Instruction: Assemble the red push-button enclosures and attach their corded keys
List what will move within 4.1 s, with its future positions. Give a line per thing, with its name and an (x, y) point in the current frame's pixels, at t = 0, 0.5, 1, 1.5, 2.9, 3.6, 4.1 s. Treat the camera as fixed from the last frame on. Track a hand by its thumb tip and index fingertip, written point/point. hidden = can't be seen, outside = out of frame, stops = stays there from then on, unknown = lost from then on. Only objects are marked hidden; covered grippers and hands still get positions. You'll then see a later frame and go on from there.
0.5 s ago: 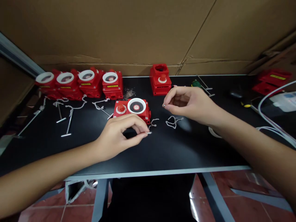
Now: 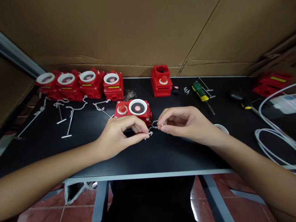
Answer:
small metal screw: (159, 128) (156, 145) (152, 147) (153, 147) (155, 151) (154, 149) (154, 152)
left hand: (149, 136)/(146, 135) (150, 140)/(146, 138) (150, 143)/(148, 141) (154, 148)/(151, 146) (156, 156)/(150, 151) (155, 152)/(153, 147) (153, 148)/(151, 144)
right hand: (155, 134)/(158, 130) (153, 154)/(161, 151) (154, 153)/(153, 153) (152, 153)/(154, 152) (152, 157)/(155, 158) (154, 153)/(156, 155) (154, 156)/(155, 156)

